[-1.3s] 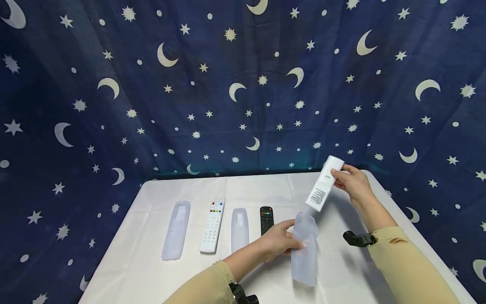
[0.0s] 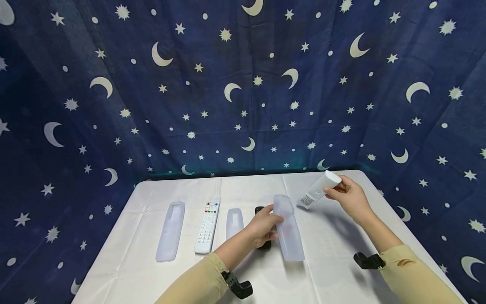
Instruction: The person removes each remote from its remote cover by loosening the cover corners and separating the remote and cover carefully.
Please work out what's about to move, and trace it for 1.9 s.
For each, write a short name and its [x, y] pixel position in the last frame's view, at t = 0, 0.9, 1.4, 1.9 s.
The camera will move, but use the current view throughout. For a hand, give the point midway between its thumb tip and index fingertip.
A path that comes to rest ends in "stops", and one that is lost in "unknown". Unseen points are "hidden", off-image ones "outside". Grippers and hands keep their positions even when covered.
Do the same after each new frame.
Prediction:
white remote control: [318, 190] [318, 216] [320, 224] hidden
right hand: [330, 184] [328, 222] [326, 237] unknown

